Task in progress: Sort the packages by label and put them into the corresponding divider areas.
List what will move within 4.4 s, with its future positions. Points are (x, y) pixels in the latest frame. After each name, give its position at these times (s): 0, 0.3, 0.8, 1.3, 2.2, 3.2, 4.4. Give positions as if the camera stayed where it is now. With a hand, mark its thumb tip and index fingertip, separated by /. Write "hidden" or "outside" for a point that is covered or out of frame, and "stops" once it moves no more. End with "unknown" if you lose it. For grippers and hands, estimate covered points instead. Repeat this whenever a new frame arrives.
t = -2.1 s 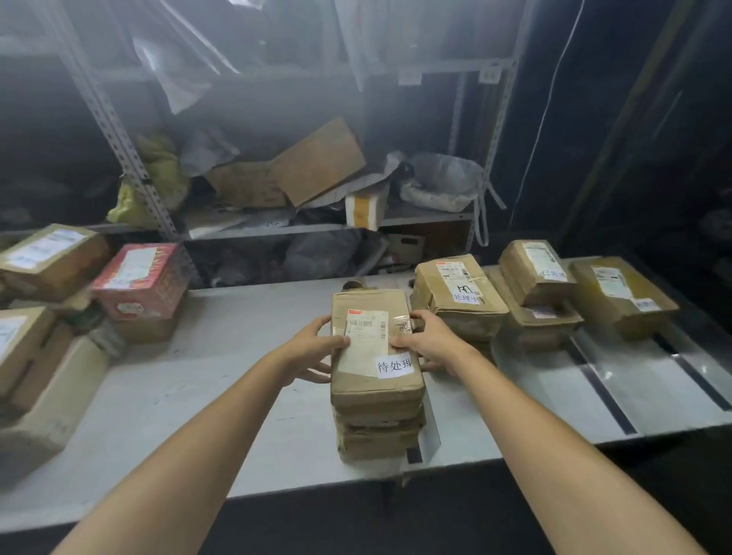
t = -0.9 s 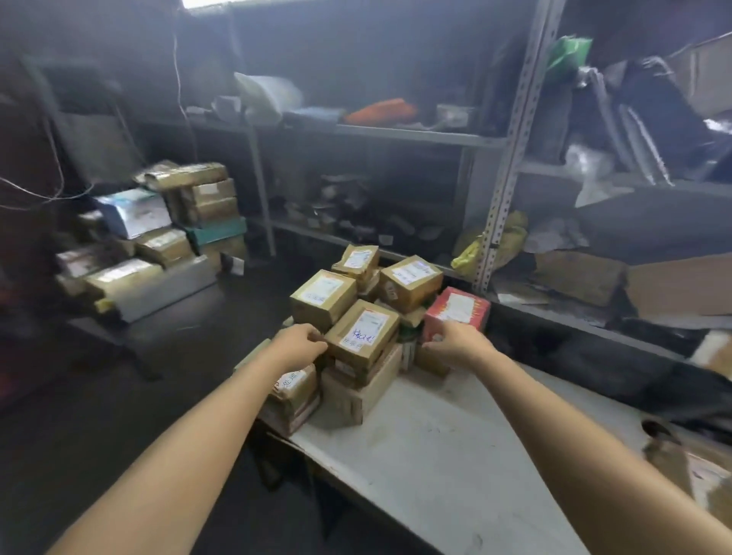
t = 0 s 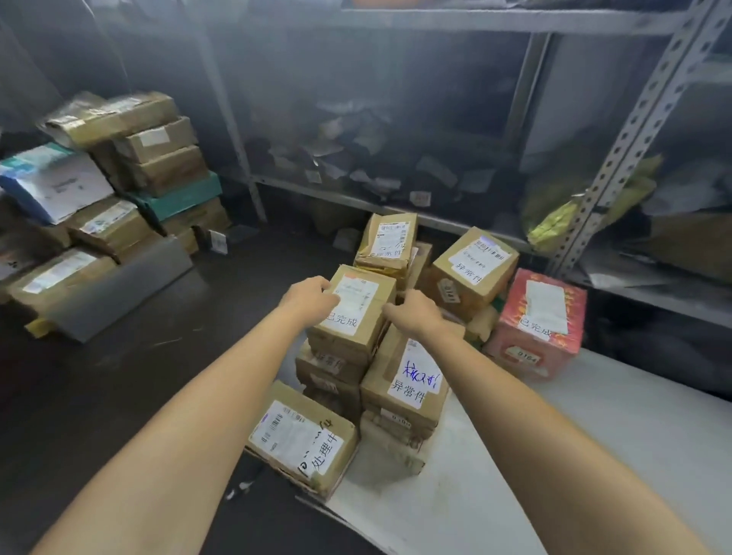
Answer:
small brown box labeled 已完成: (351, 312) (351, 308) (393, 298) outside hidden outside outside
left hand: (335, 296)/(332, 286) (336, 294)/(332, 291) (373, 283)/(375, 266) outside unknown
right hand: (381, 304)/(388, 308) (363, 302)/(375, 302) (400, 301)/(422, 289) outside unknown

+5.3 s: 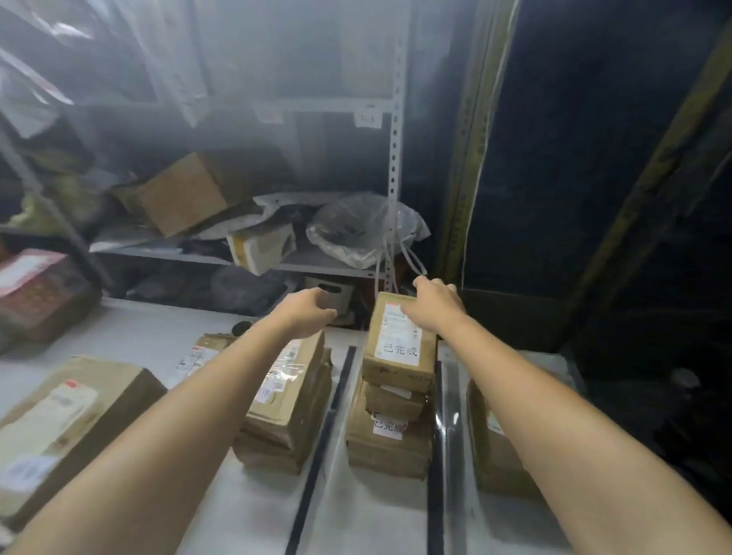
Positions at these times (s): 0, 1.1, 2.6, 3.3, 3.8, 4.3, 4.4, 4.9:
left hand: (337, 310)/(327, 295) outside outside outside outside outside outside (572, 547)/(568, 478)
right hand: (405, 304)/(416, 287) outside outside outside outside outside outside outside

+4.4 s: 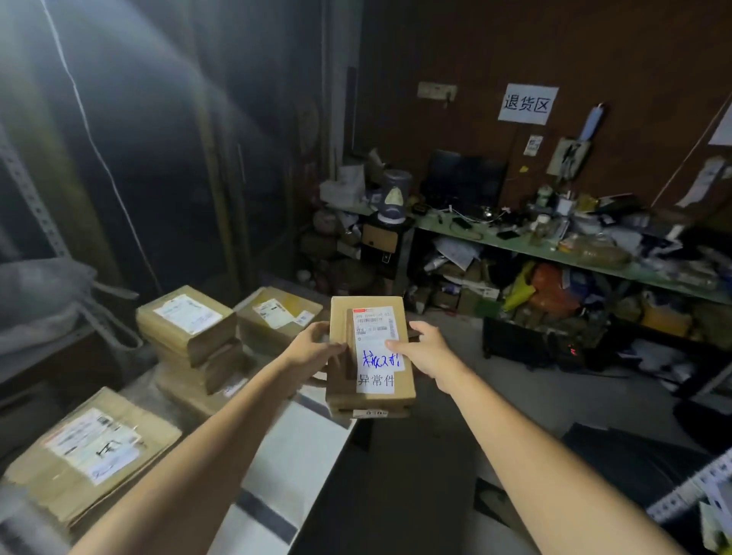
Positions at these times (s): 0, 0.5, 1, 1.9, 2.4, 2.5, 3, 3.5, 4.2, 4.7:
brown 异常件 box with blue handwriting: (369, 355) (357, 292) (295, 277) (282, 289) stops
left hand: (344, 345)/(334, 328) (341, 289)/(323, 279) (284, 279)/(263, 274) (253, 265)/(232, 273) (125, 465)/(74, 496) outside unknown
right hand: (387, 341)/(409, 321) (368, 278)/(373, 263) (305, 265)/(304, 254) (263, 252)/(255, 248) (153, 360)/(113, 359) (103, 460)/(39, 467) unknown

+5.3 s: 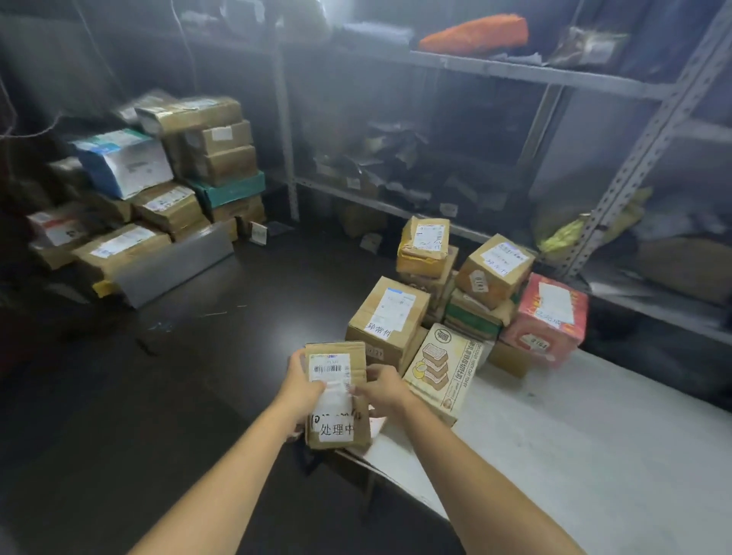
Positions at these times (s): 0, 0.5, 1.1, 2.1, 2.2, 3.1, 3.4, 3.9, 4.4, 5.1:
small worn brown box labeled 处理中: (335, 395) (489, 337) outside outside outside outside outside stops
left hand: (317, 384)/(306, 353) (483, 320)/(489, 312) outside outside outside outside outside outside (561, 554)/(524, 533) (397, 352)/(380, 341)
right hand: (352, 389)/(352, 382) (511, 346)/(513, 335) outside outside outside outside outside outside (663, 502)/(637, 458) (458, 333)/(460, 330)

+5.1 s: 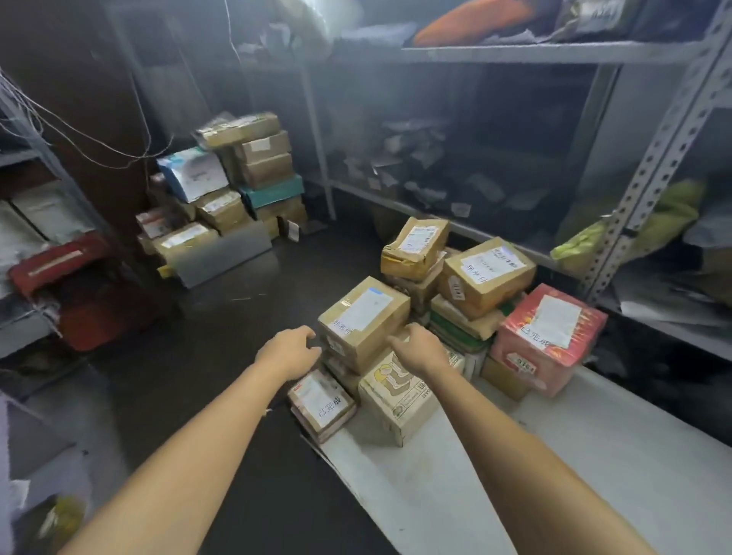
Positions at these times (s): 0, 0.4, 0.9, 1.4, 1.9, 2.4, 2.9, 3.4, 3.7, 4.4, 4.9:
brown 异常件 box with blue-cornered label: (364, 320) (364, 320) (363, 320) (421, 334) outside hidden hidden hidden hidden hidden hidden
left hand: (318, 346)/(314, 334) (338, 300)/(334, 287) (349, 304)/(351, 293) (403, 315)/(412, 298) (653, 537)/(665, 490) unknown
right hand: (389, 336)/(405, 335) (372, 312)/(385, 315) (368, 317)/(388, 315) (426, 338)/(458, 338) outside unknown

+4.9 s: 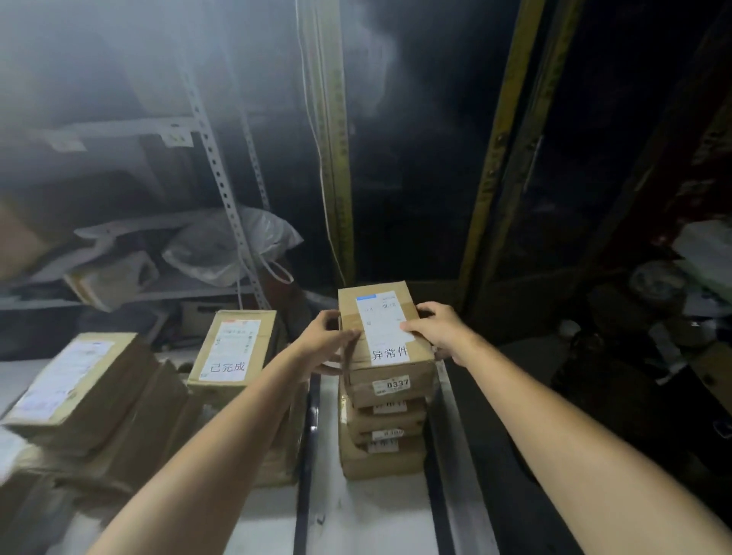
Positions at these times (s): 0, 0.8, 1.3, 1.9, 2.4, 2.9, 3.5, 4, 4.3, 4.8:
left hand: (358, 335)/(344, 318) (96, 397)/(87, 380) outside outside outside outside outside outside outside outside
right hand: (403, 328)/(417, 307) (243, 335)/(257, 310) outside outside outside outside outside outside outside outside

